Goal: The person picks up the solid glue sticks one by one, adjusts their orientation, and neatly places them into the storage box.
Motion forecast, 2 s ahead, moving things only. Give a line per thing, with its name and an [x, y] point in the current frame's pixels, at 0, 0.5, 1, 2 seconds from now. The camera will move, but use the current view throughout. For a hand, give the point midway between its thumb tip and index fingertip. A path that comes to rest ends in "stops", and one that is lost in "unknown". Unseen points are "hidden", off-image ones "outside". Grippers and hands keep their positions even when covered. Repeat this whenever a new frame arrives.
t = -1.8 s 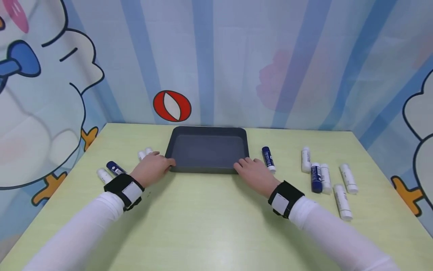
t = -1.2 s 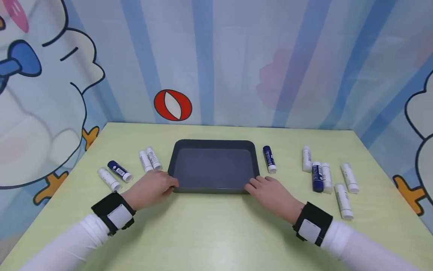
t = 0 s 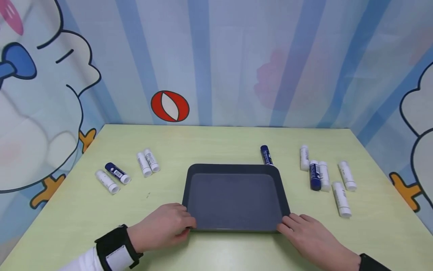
left hand: [192, 223] [194, 224] [196, 208] [189, 183]
right hand: [277, 226] [278, 225] [274, 214] [268, 144]

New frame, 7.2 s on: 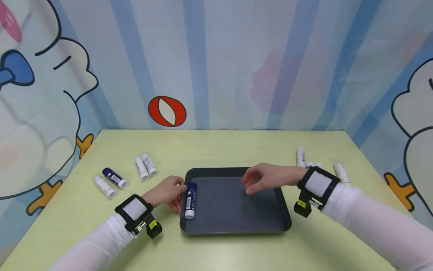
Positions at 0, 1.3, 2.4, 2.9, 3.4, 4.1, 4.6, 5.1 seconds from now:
white glue stick: [337, 200] [337, 200] [341, 197] [325, 185] [287, 181] [246, 188] [226, 197] [214, 200]
right hand: [243, 183] [325, 186] [328, 188] [311, 175] [276, 172] [239, 181] [222, 190] [212, 194]

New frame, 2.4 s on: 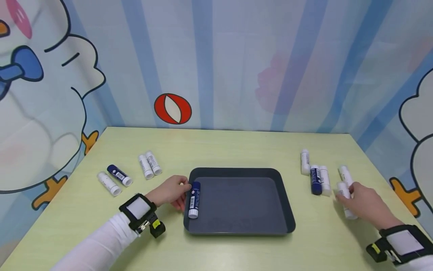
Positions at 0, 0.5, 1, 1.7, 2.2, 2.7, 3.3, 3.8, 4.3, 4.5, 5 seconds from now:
white glue stick: [346, 200] [330, 188] [292, 182] [250, 189] [230, 197] [217, 200] [210, 200] [206, 201] stops
right hand: [333, 191] [316, 177] [281, 174] [243, 182] [225, 190] [216, 194] [210, 194] [206, 192] stops

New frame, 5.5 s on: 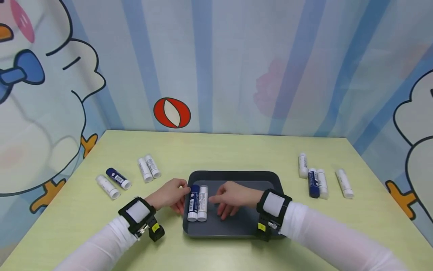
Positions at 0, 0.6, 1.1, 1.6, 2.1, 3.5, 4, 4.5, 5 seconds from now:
white glue stick: [344, 183] [344, 183] [344, 183] [344, 183] [344, 183] [348, 177] [331, 159] [303, 156] [272, 171]
right hand: [213, 196] [248, 197] [297, 160] [328, 160] [335, 170] [336, 173] [320, 157] [293, 151] [263, 161]

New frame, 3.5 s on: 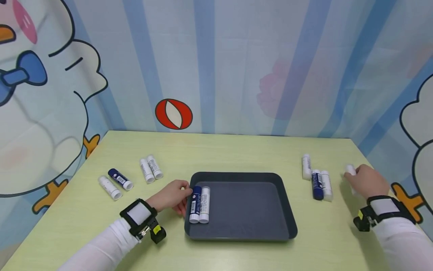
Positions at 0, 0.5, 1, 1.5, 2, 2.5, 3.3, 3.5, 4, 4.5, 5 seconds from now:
white glue stick: [353, 179] [336, 161] [308, 158] [275, 173] [248, 195] [231, 203] [217, 207] stops
right hand: [340, 175] [324, 158] [297, 152] [266, 162] [243, 184] [229, 193] [217, 197] [215, 197] [215, 194] [240, 180] [276, 179]

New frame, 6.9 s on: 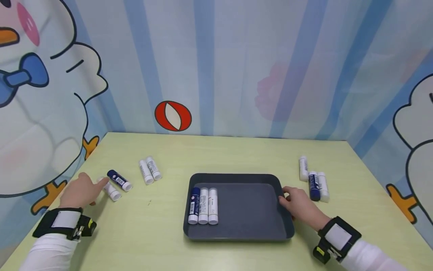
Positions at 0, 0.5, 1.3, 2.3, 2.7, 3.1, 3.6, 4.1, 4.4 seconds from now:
white glue stick: [110, 189] [108, 190] [110, 185] [220, 192] [228, 205] [224, 209] [222, 209] stops
left hand: [109, 181] [115, 188] [120, 178] [224, 180] [232, 186] [230, 189] [226, 194] [216, 174] [194, 173]

